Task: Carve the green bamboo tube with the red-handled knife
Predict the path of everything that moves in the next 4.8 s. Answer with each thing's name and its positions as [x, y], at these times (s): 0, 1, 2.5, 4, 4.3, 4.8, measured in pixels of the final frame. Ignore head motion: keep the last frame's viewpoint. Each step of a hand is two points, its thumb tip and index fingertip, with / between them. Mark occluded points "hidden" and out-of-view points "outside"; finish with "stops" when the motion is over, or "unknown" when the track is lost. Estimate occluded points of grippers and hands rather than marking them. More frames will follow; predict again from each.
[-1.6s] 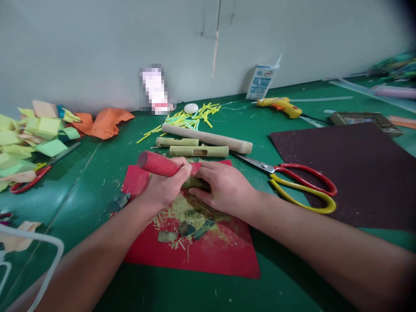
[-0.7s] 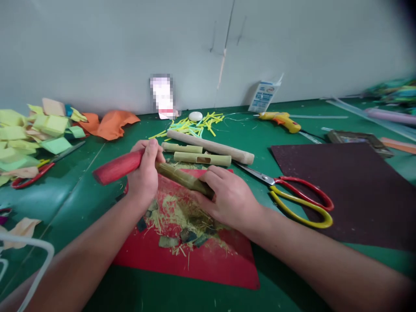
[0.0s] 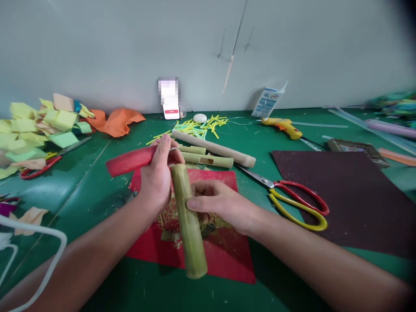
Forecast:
red-handled carving knife: [140, 158] [161, 157] [173, 174] [169, 171] [173, 168] [176, 174]
green bamboo tube: [188, 220] [192, 192] [201, 194] stops
left hand: [165, 133]/[173, 148] [184, 148]/[179, 160] [196, 174]/[188, 186] [192, 176]/[185, 185] [194, 173]/[187, 183] [198, 174]/[190, 184]
right hand: [183, 203]/[188, 205] [196, 196]/[204, 180] [198, 200]/[203, 197] [197, 196]/[203, 198] [196, 199]/[201, 196] [196, 197]/[200, 195]

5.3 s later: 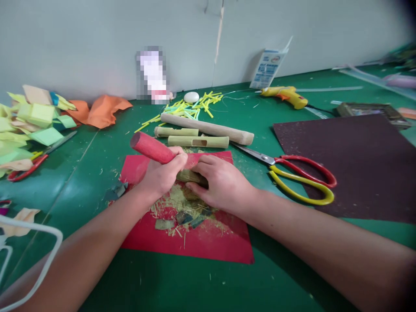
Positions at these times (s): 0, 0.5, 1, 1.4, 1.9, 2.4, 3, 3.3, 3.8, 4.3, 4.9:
red-handled carving knife: [159, 153] [164, 160] [161, 154] [163, 157] [156, 155] [165, 164] [160, 156] [163, 161] [151, 151] [163, 157] [156, 159]

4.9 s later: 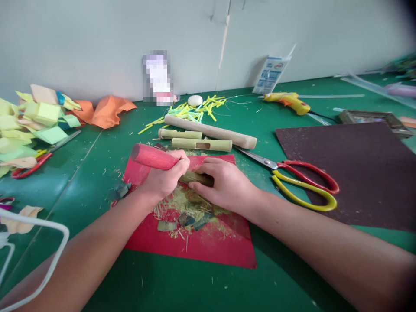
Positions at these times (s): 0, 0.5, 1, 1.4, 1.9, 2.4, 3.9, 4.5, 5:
red-handled carving knife: [161, 160] [164, 167] [162, 160] [168, 167] [157, 159] [169, 164] [169, 170] [166, 160] [159, 161]
left hand: [187, 161]/[181, 173] [190, 166]/[180, 178] [187, 160]/[180, 172] [192, 162]/[184, 173] [187, 163]/[177, 177] [192, 161]/[184, 173] [193, 168]/[180, 180] [190, 160]/[183, 173] [188, 164]/[178, 179]

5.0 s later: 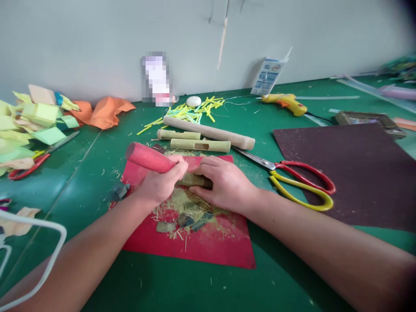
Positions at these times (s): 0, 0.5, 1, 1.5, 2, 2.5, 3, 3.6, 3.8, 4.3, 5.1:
red-handled carving knife: [157, 162] [163, 160] [162, 168] [154, 174] [188, 196] [254, 156] [262, 160] [241, 163] [239, 161] [229, 157] [219, 144]
left hand: [186, 166]/[176, 180] [187, 161]/[180, 174] [191, 173]/[176, 183] [183, 160]/[185, 160] [198, 174]/[198, 145] [196, 175]/[195, 170] [198, 180]/[192, 175] [201, 184]/[197, 176] [202, 184]/[197, 175] [203, 180]/[194, 177] [201, 180]/[195, 172]
right hand: [194, 187]/[196, 182] [193, 189]/[195, 181] [193, 188]/[197, 183] [194, 183]/[194, 167] [185, 201]/[180, 169] [221, 149]/[227, 143] [224, 149]/[218, 151] [208, 163]/[208, 172] [205, 164]/[206, 173] [200, 165]/[204, 174] [198, 157]/[208, 162]

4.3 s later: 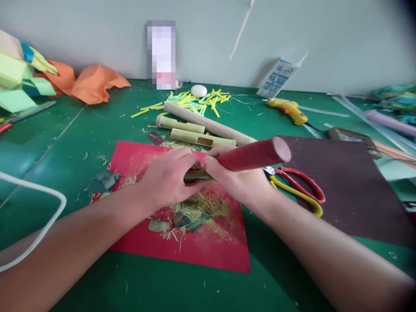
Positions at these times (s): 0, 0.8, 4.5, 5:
red-handled carving knife: [242, 158] [231, 141] hidden [235, 145]
left hand: [205, 177]/[195, 173] [202, 177]/[196, 168] [221, 173]/[206, 177] [193, 179]/[194, 169]
right hand: [207, 162]/[210, 172] [204, 153]/[216, 160] unknown

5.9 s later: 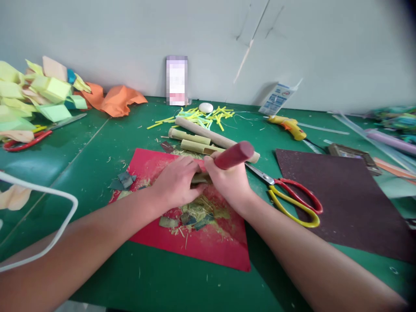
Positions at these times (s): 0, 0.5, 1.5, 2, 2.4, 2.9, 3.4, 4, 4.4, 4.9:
red-handled carving knife: [228, 159] [233, 156] [230, 156] [237, 152] [234, 151] [235, 151] [235, 152] [243, 155] [236, 153] [235, 153]
left hand: [201, 181]/[200, 174] [204, 182]/[202, 174] [202, 180]/[200, 172] [203, 180]/[203, 170] [202, 180]/[203, 171] [202, 181]/[207, 169] [202, 181]/[203, 171] stops

